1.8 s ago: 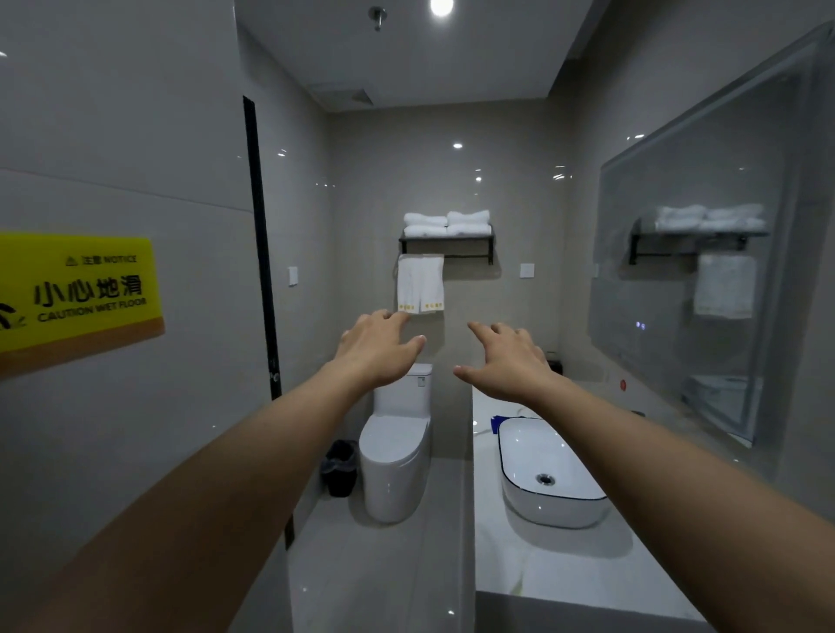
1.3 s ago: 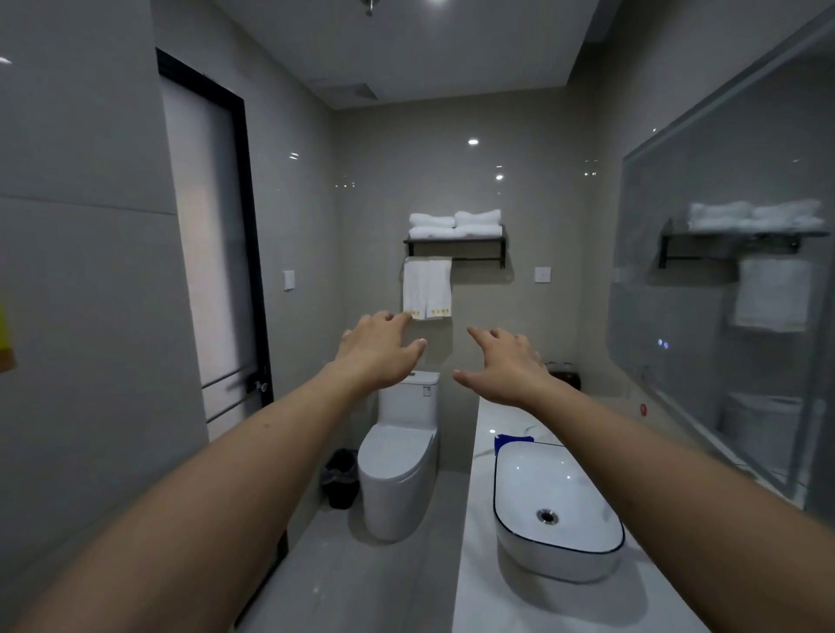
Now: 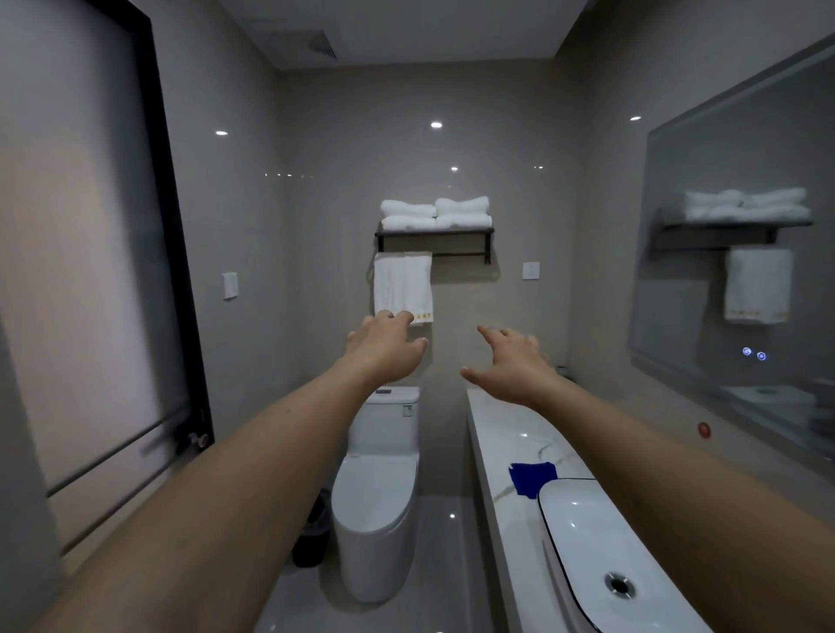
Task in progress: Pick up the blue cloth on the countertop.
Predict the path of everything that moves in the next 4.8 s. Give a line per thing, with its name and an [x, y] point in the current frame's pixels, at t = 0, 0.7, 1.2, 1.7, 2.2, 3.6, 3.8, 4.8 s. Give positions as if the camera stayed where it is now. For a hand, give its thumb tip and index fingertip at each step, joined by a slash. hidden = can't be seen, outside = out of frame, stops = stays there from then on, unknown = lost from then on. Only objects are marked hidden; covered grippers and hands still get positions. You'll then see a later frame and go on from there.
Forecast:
left hand: [423, 336]/[408, 319] [453, 303]/[442, 290] [441, 297]/[433, 283] [400, 296]/[397, 289] [407, 297]/[405, 289] [525, 318]/[528, 311] [539, 329]/[545, 322] [557, 418]/[568, 421]
right hand: [460, 366]/[481, 323] [471, 326]/[485, 298] [456, 318]/[468, 294] [415, 313]/[431, 295] [417, 309]/[431, 292] [530, 325]/[546, 315] [543, 334]/[563, 326] [555, 428]/[577, 437]

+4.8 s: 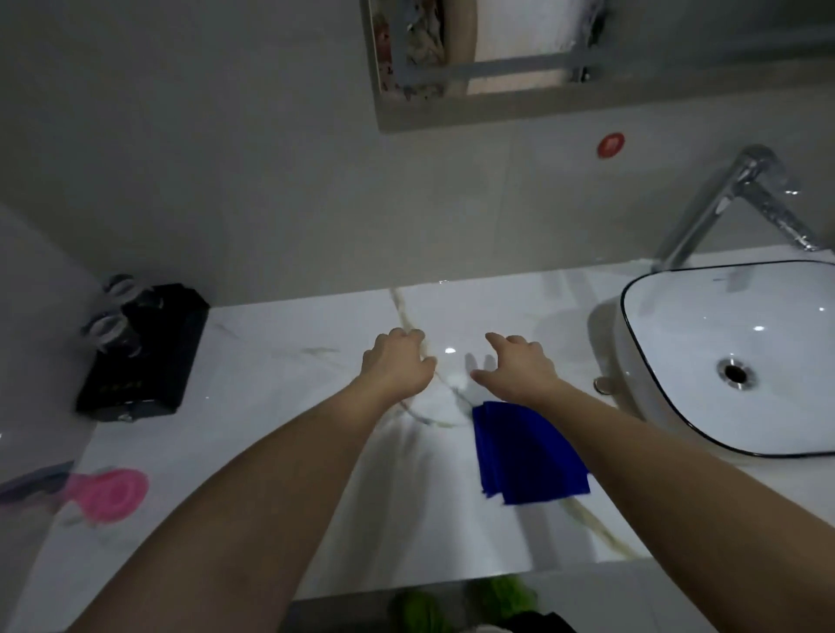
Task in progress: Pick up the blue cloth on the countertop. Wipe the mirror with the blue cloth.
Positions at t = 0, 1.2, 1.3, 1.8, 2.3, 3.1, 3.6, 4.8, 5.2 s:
blue cloth: [526, 454] [532, 443] [533, 442] [510, 371] [466, 265] [439, 98] [416, 46] outside outside
left hand: [429, 356]/[419, 337] [472, 408]/[460, 384] [474, 406]/[461, 382] [460, 349]/[445, 329] [408, 241]/[398, 216] [358, 106]/[346, 51] [338, 66]/[326, 6] outside outside
right hand: [473, 370]/[490, 335] [520, 453]/[513, 421] [521, 452]/[512, 419] [512, 371]/[505, 350] [471, 267]/[473, 249] [442, 141]/[447, 94] [419, 91]/[421, 40] outside outside

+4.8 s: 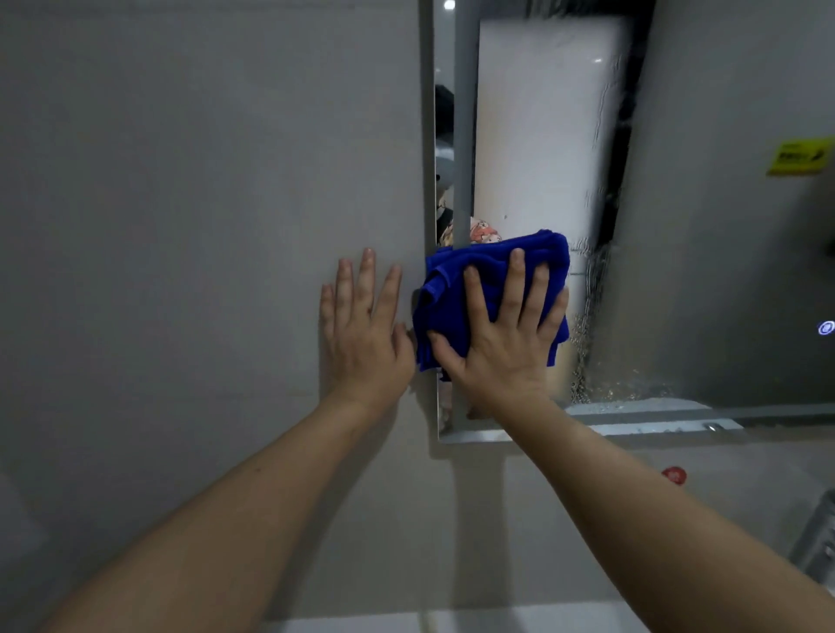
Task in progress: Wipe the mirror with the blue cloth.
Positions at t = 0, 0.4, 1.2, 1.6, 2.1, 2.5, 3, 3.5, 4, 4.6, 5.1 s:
blue cloth: [491, 298] [498, 187] outside outside outside outside outside outside outside outside [626, 217]
left hand: [397, 325]/[388, 262] [394, 232]/[382, 158] outside outside outside outside outside outside outside [550, 21]/outside [542, 179]/[540, 104]
right hand: [435, 323]/[477, 262] [433, 210]/[485, 126] outside outside outside outside outside outside outside outside [559, 227]/[602, 151]

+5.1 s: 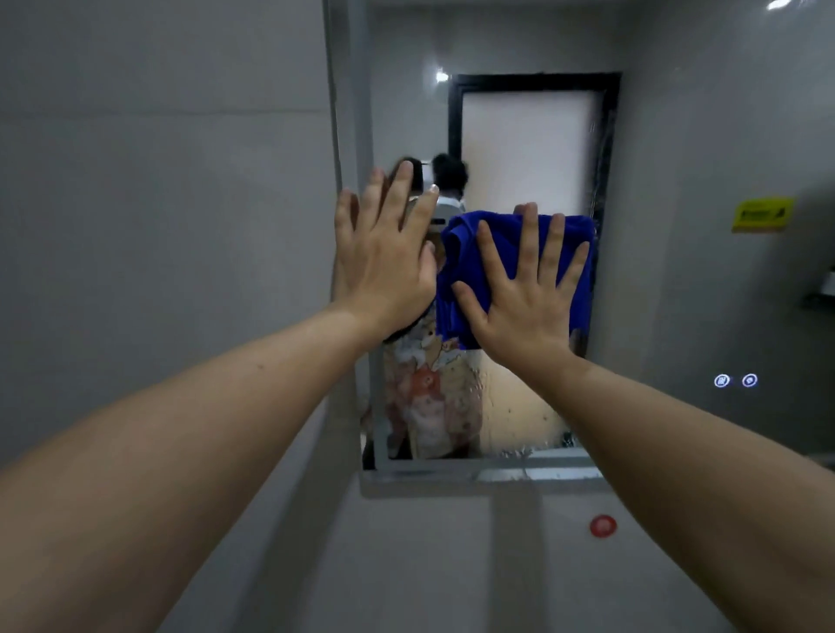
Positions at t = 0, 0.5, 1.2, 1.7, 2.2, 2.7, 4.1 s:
blue cloth: [515, 277] [502, 404] [511, 447] [550, 447] [588, 447] [620, 453] [639, 244]
left hand: [431, 245]/[427, 185] [442, 382]/[444, 322] [463, 466]/[473, 413] [495, 474]/[506, 419] [530, 469]/[541, 413] [565, 465]/[576, 411] [571, 223]/[558, 163]
right hand: [460, 283]/[490, 221] [450, 418]/[471, 364] [471, 474]/[473, 422] [521, 479]/[504, 445] [560, 485]/[544, 448] [586, 484]/[576, 442] [574, 254]/[618, 179]

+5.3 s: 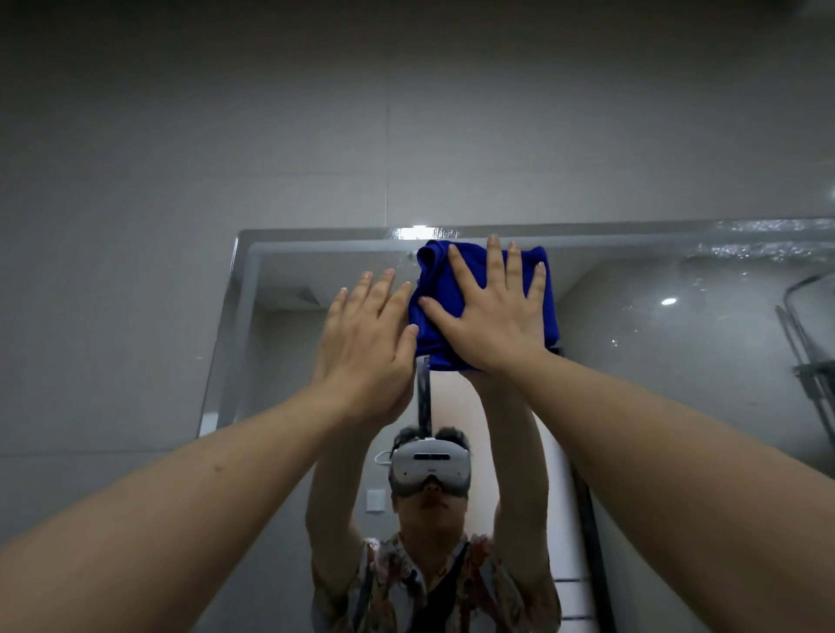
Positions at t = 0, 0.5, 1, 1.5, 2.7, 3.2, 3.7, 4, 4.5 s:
blue cloth: [484, 303] [466, 256] [510, 257] [566, 266] [619, 387] [637, 490] [663, 604] outside outside
left hand: [412, 322]/[405, 280] [402, 292]/[392, 250] [456, 287]/[442, 247] [511, 298]/[494, 258] [550, 418]/[521, 365] [564, 533]/[528, 466] outside/[552, 615] outside outside
right hand: [425, 296]/[457, 242] [408, 243]/[450, 203] [470, 240]/[488, 204] [537, 245]/[548, 209] [563, 390]/[583, 326] [574, 503]/[597, 424] [590, 614]/[616, 525] outside/[634, 602] outside

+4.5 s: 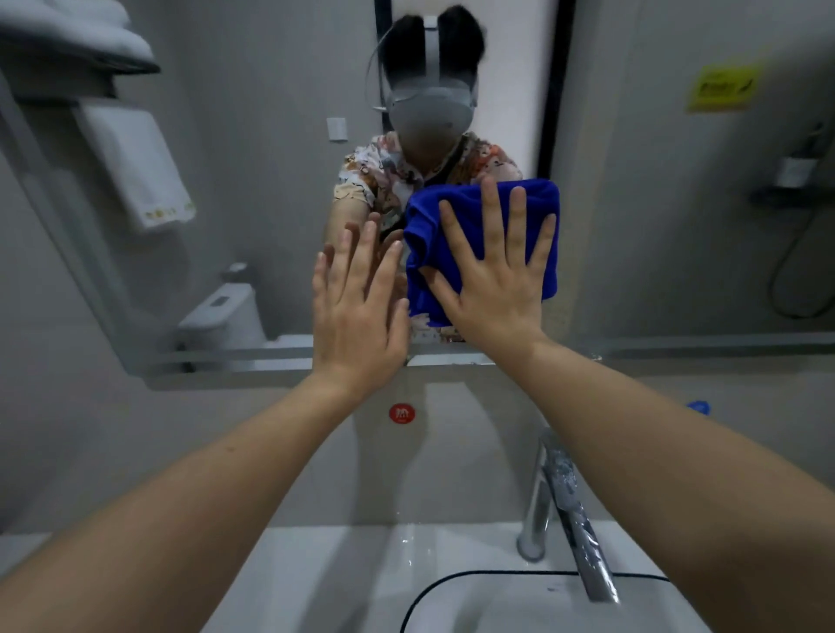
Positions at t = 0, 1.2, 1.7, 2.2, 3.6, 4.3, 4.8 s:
blue cloth: [481, 248] [540, 333] [572, 337] [584, 317] [622, 58] outside outside
left hand: [402, 297]/[389, 237] [463, 371]/[465, 314] [487, 368]/[494, 309] [506, 320]/[515, 254] [523, 40]/outside outside outside
right hand: [430, 261]/[452, 198] [504, 364]/[503, 317] [534, 363]/[546, 311] [534, 332]/[568, 271] [539, 81]/outside outside outside

